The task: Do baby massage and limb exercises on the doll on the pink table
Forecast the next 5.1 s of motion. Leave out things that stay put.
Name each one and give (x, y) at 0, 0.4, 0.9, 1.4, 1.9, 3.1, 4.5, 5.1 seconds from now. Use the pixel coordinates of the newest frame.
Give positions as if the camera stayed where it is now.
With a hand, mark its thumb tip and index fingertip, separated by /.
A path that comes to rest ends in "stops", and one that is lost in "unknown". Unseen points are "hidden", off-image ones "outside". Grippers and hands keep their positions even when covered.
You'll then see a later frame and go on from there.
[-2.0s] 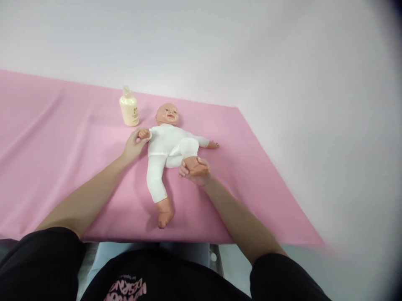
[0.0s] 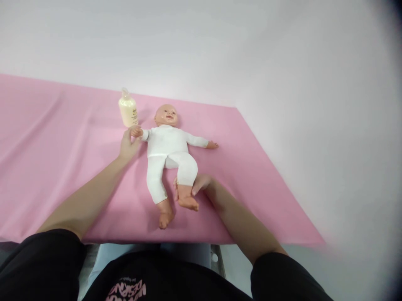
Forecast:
left hand: (142, 136)/(139, 128) (154, 148)/(160, 145) (143, 135)/(139, 128) (138, 131)/(132, 127) (151, 146)/(156, 141) (137, 131)/(131, 125) unknown
right hand: (193, 190)/(177, 183) (188, 153)/(185, 159) (190, 189)/(173, 185) (196, 204)/(177, 198) (191, 155)/(182, 160) (194, 201)/(178, 198) (190, 208)/(186, 209) (191, 162)/(180, 167)

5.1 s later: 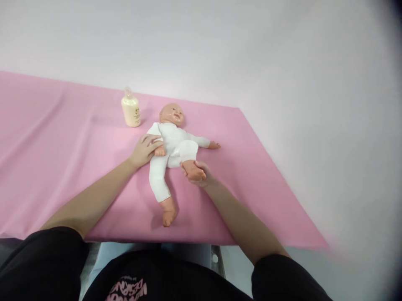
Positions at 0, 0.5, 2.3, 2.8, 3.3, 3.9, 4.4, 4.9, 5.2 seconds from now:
left hand: (156, 147)/(163, 144) (152, 140)/(152, 132) (126, 126)/(128, 123) (132, 131)/(144, 137) (152, 145)/(155, 159) (156, 151)/(164, 162) (156, 152)/(165, 161) (158, 159)/(170, 173) (148, 194)/(163, 194)
right hand: (194, 162)/(182, 167) (188, 168)/(183, 174) (183, 161)/(176, 179) (179, 170)/(180, 176) (177, 174)/(178, 172) (194, 148)/(192, 147) (197, 141)/(193, 138) (202, 138)/(197, 136) (208, 136)/(205, 136)

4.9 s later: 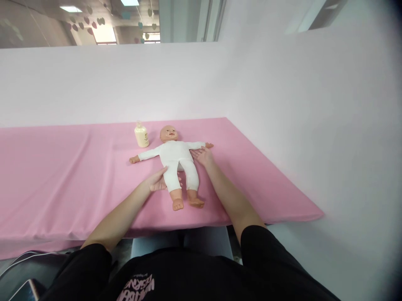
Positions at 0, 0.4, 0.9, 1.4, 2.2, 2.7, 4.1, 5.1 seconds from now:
left hand: (168, 167)/(179, 177) (166, 192)/(177, 192) (167, 198)/(174, 203) (166, 159)/(170, 166) unknown
right hand: (200, 147)/(196, 146) (205, 144)/(203, 145) (203, 144)/(207, 139) (186, 151)/(189, 142) (201, 143)/(208, 136) (193, 147)/(196, 139) (195, 147)/(197, 138) (205, 144)/(207, 139)

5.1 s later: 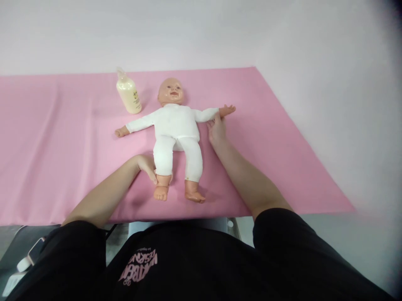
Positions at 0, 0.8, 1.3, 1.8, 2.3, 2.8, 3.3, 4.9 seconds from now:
left hand: (160, 174)/(159, 171) (163, 136)/(170, 148) unknown
right hand: (217, 110)/(220, 101) (184, 131)/(185, 121) (215, 111)/(219, 103) (203, 116)/(210, 102) (187, 129)/(186, 118) (187, 129)/(184, 118) (187, 129)/(182, 119) (190, 125)/(190, 111)

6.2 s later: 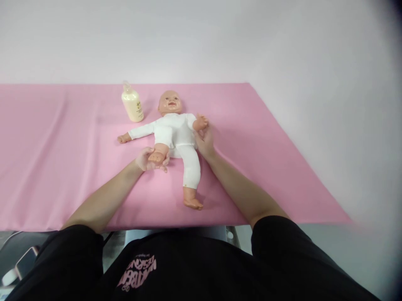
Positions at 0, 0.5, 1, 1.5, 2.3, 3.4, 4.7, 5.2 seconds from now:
left hand: (155, 148)/(164, 157) (159, 146)/(169, 153) (158, 145)/(168, 153) (159, 147)/(169, 155) (160, 152)/(170, 160) (167, 157)/(175, 165) (153, 154)/(163, 165) (151, 187)/(161, 183)
right hand: (194, 131)/(200, 116) (186, 137)/(180, 129) (187, 136)/(179, 132) (187, 136)/(179, 131) (188, 136)/(181, 128) (216, 121)/(213, 116) (190, 133)/(188, 122) (216, 120)/(217, 115)

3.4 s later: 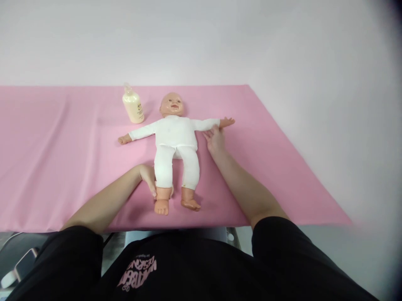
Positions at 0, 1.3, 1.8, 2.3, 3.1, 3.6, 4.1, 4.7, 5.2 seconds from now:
left hand: (168, 158)/(175, 166) (154, 155)/(164, 166) (151, 187)/(162, 184) (156, 161)/(163, 170) (159, 149)/(167, 160) (165, 179)/(171, 178) (155, 156)/(162, 167) (159, 146)/(167, 159) unknown
right hand: (216, 122)/(213, 117) (190, 134)/(188, 123) (216, 122)/(217, 117) (215, 123)/(215, 115) (190, 136)/(189, 127) (216, 125)/(216, 121) (210, 124)/(217, 117) (189, 136)/(190, 128) (213, 125)/(216, 121)

